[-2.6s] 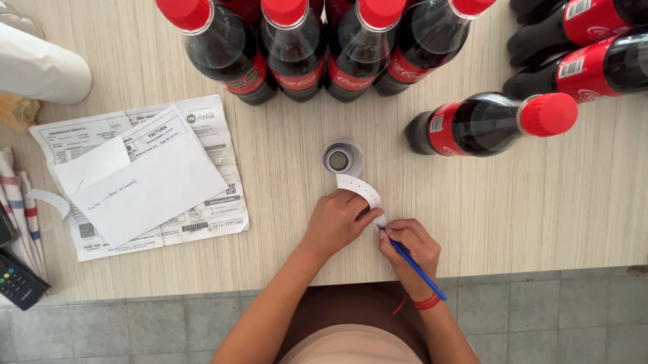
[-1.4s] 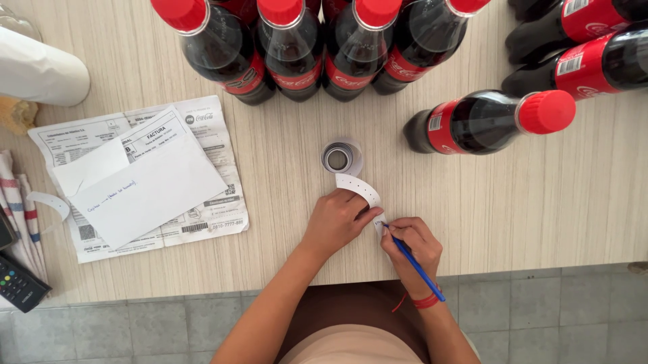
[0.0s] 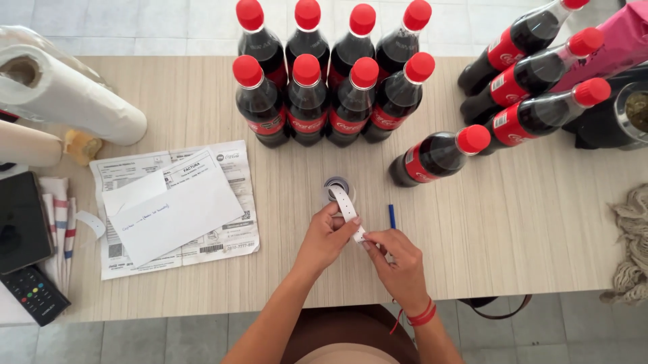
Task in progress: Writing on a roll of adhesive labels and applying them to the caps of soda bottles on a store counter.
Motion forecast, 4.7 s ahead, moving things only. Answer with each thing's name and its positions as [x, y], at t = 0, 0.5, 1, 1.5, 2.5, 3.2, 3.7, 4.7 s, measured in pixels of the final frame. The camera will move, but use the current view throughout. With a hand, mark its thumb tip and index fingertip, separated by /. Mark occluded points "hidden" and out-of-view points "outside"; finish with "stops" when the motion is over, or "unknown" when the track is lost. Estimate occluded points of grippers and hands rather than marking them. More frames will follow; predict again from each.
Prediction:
roll of white adhesive labels: [339, 194] [341, 196] [353, 201] stops
Coca-Cola bottle with red cap: [437, 158] [437, 158] [444, 162] [449, 157] [428, 164] [568, 113] [562, 47] [582, 34]
Coca-Cola bottle with red cap: [397, 99] [397, 99] [397, 99] [397, 99] [397, 99] [397, 99] [397, 99] [409, 117]
left hand: [360, 218]/[357, 222] [364, 216]/[359, 221] [425, 167]/[464, 141] [440, 167]/[499, 140] [420, 207]/[431, 143] [397, 251]/[407, 243] [374, 243]/[367, 243] [449, 109]/[450, 80]
right hand: [366, 243]/[364, 239] [375, 247]/[373, 244] [448, 195]/[455, 197] [444, 178]/[452, 182] [412, 191]/[453, 166] [531, 139]/[570, 123] [548, 82]/[564, 59] [394, 240]/[405, 247]

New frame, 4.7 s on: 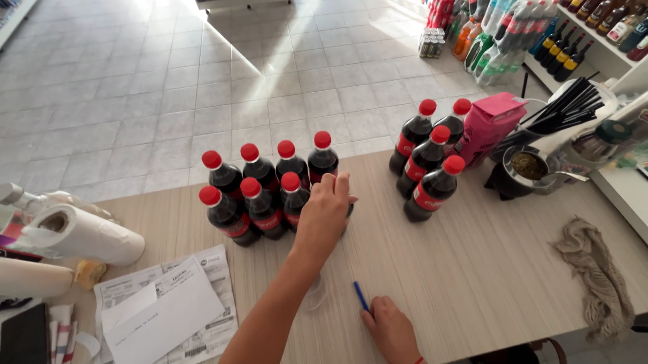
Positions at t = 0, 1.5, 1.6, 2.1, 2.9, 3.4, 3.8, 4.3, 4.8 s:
blue pen: [363, 301] outside outside [374, 344] [359, 328] stops
roll of white adhesive labels: [316, 292] [304, 281] [304, 281] [308, 277] stops
Coca-Cola bottle with red cap: [336, 205] [347, 223] stops
left hand: [352, 196]/[344, 178] [337, 319]/[335, 321] [336, 315]/[334, 317] [337, 308]/[330, 308] stops
right hand: [363, 314]/[374, 320] [345, 343]/[349, 350] [349, 344]/[355, 354] [366, 321]/[359, 316] [337, 316]/[343, 319] stops

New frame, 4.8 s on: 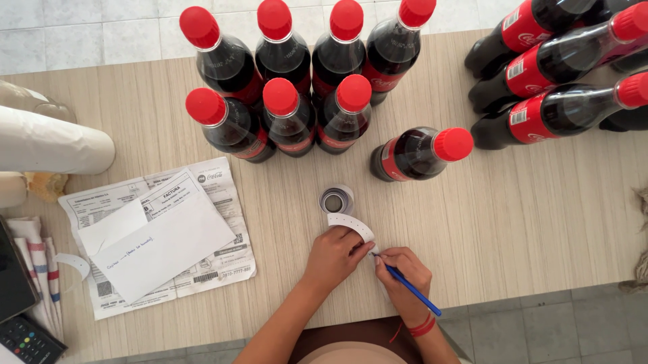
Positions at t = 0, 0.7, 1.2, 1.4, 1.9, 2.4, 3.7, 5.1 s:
blue pen: [408, 285] [409, 287] [418, 285] [418, 253] [373, 213] stops
roll of white adhesive labels: [337, 205] [336, 205] [336, 204] [330, 194] [315, 176] [319, 181] [314, 177] [314, 177]
Coca-Cola bottle with red cap: [416, 155] [416, 155] [416, 155] [416, 155] [416, 155] [416, 155] [435, 172] [612, 136]
left hand: [371, 243]/[360, 243] [370, 243]/[360, 243] [369, 241]/[360, 240] [353, 224]/[348, 219] [320, 209]/[317, 214] [329, 217]/[328, 220] [417, 191]/[483, 155] [403, 245]/[415, 241]
right hand: [377, 257]/[384, 264] [377, 257]/[385, 265] [386, 256]/[388, 263] [395, 247]/[397, 253] [348, 233]/[345, 222] [337, 228]/[337, 223] [416, 186]/[433, 190] [540, 154]/[576, 151]

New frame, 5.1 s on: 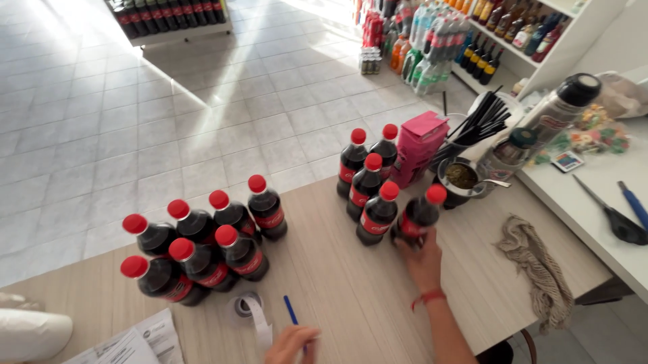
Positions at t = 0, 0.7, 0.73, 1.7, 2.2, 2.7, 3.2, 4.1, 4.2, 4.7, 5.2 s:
blue pen: [293, 316] [293, 316] [293, 316] [333, 304] [357, 326] [362, 313] [319, 292] [319, 299] stops
Coca-Cola bottle with red cap: [418, 217] [404, 174] stops
left hand: [311, 339]/[318, 332] [271, 352]/[254, 333] [272, 350]/[256, 332] [295, 331]/[295, 331] [301, 309]/[301, 310] [301, 307]/[296, 306] [293, 300]/[288, 301] stops
right hand: [396, 240]/[417, 232] [394, 218]/[397, 199] [393, 221]/[397, 199] [330, 321]/[333, 310] [339, 319]/[351, 324] [347, 293]/[345, 303] [303, 306]/[305, 301] stops

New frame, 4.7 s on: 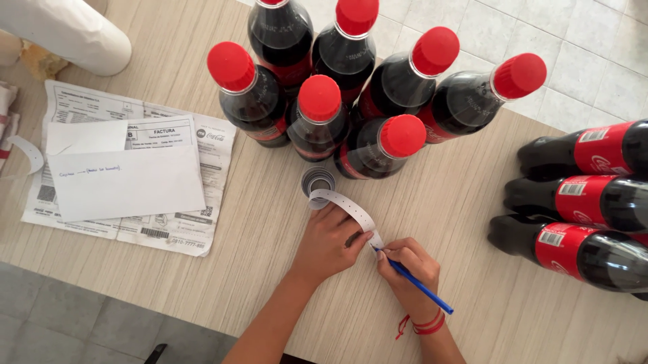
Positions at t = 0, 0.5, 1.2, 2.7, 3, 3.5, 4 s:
blue pen: [414, 280] [413, 279] [413, 281] [327, 276] stops
roll of white adhesive labels: [320, 187] [321, 187] [320, 187] [307, 194] [303, 198] [309, 198] [326, 208]
Coca-Cola bottle with red cap: [465, 103] [465, 103] [465, 103] [465, 103] [465, 103] [465, 103] [470, 118]
left hand: [368, 231]/[363, 229] [368, 231]/[363, 230] [369, 231]/[363, 230] [307, 230]/[302, 226] [300, 236]/[293, 226] [295, 235]/[287, 207] [486, 179]/[530, 97]
right hand: [377, 251]/[387, 260] [378, 249]/[389, 259] [379, 249]/[389, 259] [344, 272]/[351, 251] [306, 261]/[311, 246] [315, 276]/[316, 280] [442, 159]/[453, 163]

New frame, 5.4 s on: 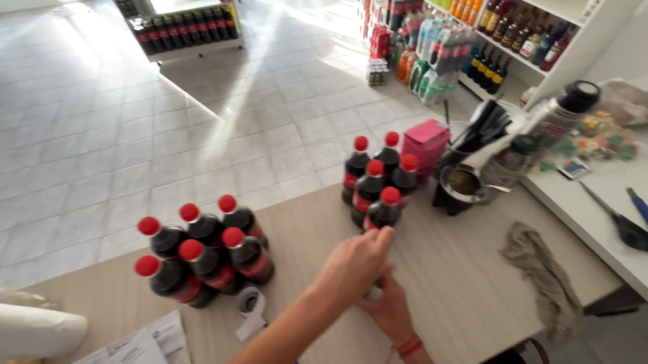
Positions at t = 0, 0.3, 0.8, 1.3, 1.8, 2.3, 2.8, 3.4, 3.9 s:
blue pen: [283, 346] [283, 346] [283, 346] [283, 346] [293, 336] [307, 343] [309, 337] [292, 307] [289, 298]
Coca-Cola bottle with red cap: [377, 271] [415, 242] [411, 211] [419, 224] [419, 224] [419, 224] [419, 224] [419, 224] hidden
left hand: [389, 266]/[380, 248] [372, 286]/[368, 275] outside/[236, 358] [256, 351]/[240, 331] [258, 343]/[258, 334] [294, 339]/[295, 340] [283, 320]/[279, 327] [286, 311]/[279, 318] [284, 307]/[276, 317]
right hand: [355, 295]/[369, 275] [406, 264]/[422, 236] [403, 243]/[414, 213] outside/[330, 353] [315, 357]/[325, 358] [302, 341]/[308, 341] [311, 334]/[319, 336] [290, 317]/[289, 314] [287, 311]/[288, 308]

